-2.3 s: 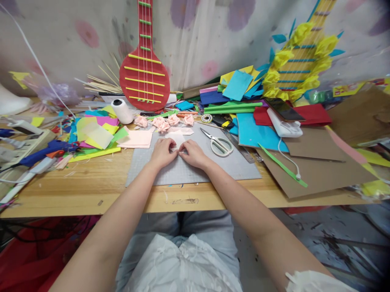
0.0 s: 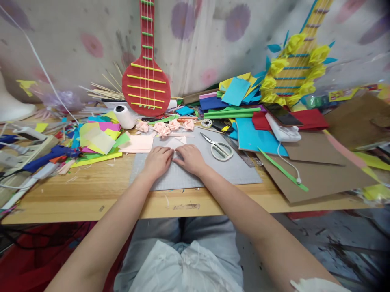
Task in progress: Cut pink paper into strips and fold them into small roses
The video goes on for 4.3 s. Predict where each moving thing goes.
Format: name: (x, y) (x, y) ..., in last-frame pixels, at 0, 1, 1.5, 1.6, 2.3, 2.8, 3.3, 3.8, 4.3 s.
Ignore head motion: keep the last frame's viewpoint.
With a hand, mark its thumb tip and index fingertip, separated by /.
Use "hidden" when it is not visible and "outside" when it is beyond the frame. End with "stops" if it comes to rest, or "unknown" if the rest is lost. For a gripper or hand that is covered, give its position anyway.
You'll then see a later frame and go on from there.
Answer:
left hand: (172, 156)/(175, 152) (164, 157)/(170, 145) (166, 156)/(168, 146) (167, 156)/(167, 145) (169, 152)/(167, 146) (168, 154)/(168, 149) (170, 153)/(170, 154) (162, 152)/(165, 147) (160, 150)/(168, 145)
right hand: (174, 160)/(175, 152) (177, 153)/(175, 154) (173, 151)/(176, 153) (173, 150)/(176, 153) (175, 151)/(177, 153) (175, 150)/(177, 153) (175, 151)/(177, 150) (181, 150)/(177, 146) (177, 152)/(176, 147)

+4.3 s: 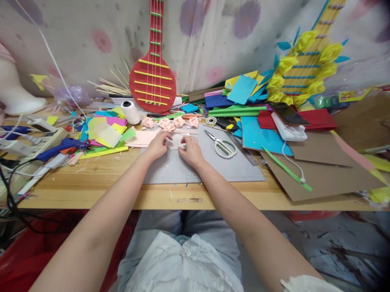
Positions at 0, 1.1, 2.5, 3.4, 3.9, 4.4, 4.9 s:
left hand: (164, 146)/(172, 141) (166, 154)/(178, 150) (177, 148)/(180, 142) (169, 147)/(176, 141) (178, 146)/(180, 136) (177, 145)/(174, 131) (178, 145)/(175, 133)

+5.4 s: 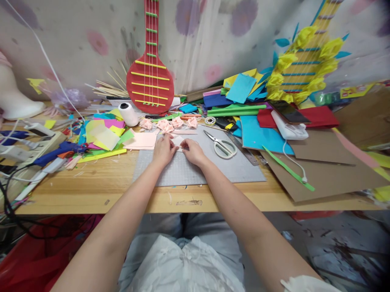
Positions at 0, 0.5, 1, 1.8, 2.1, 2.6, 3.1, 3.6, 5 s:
small pale pink paper piece: (178, 144) (179, 144) (178, 147) (176, 149) (153, 143) (180, 145) stops
left hand: (178, 147)/(175, 139) (175, 146)/(177, 143) (165, 150)/(174, 144) (169, 146)/(172, 143) (156, 142)/(158, 137) (173, 150)/(176, 150) (173, 152)/(173, 145) (173, 152)/(176, 150) (169, 149)/(172, 147)
right hand: (184, 151)/(181, 147) (185, 146)/(180, 141) (185, 148)/(182, 147) (184, 149)/(182, 149) (201, 132)/(198, 130) (184, 153)/(180, 153) (180, 149)/(179, 145) (181, 148)/(180, 146) (191, 148)/(185, 143)

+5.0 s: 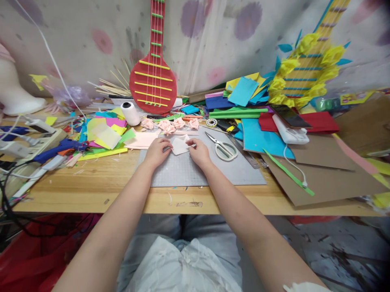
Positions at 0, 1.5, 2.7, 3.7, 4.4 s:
left hand: (170, 149)/(173, 148) (183, 152)/(184, 151) (174, 152)/(181, 150) (176, 145)/(177, 145) (173, 148)/(176, 142)
right hand: (192, 149)/(186, 144) (190, 152)/(187, 148) (187, 157)/(185, 151) (189, 149)/(186, 144) (190, 148)/(185, 143)

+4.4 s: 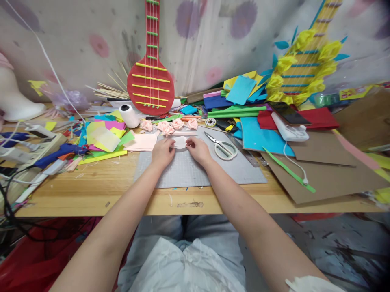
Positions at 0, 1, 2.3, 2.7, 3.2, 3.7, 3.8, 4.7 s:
left hand: (173, 148)/(176, 143) (173, 146)/(168, 137) (171, 147)/(174, 145) (166, 149)/(172, 145) (169, 151)/(175, 147) (170, 148)/(178, 143) (174, 145)/(179, 141) (175, 139)/(175, 139)
right hand: (189, 148)/(184, 144) (186, 145)/(186, 143) (191, 143)/(188, 141) (192, 143)/(188, 142) (188, 147)/(188, 143) (192, 147)/(190, 140) (193, 147)/(191, 140) (193, 144)/(192, 137)

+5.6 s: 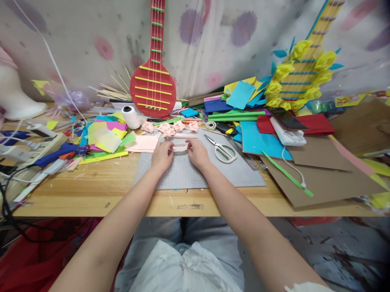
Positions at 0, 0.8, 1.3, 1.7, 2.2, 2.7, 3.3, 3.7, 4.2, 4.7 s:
left hand: (172, 152)/(175, 147) (172, 151)/(173, 146) (173, 149)/(171, 144) (172, 149)/(169, 141) (172, 150)/(169, 143) (175, 149)/(176, 150) (171, 151)/(176, 151) (164, 147)/(167, 141) (178, 146)/(171, 139) (175, 146)/(174, 140)

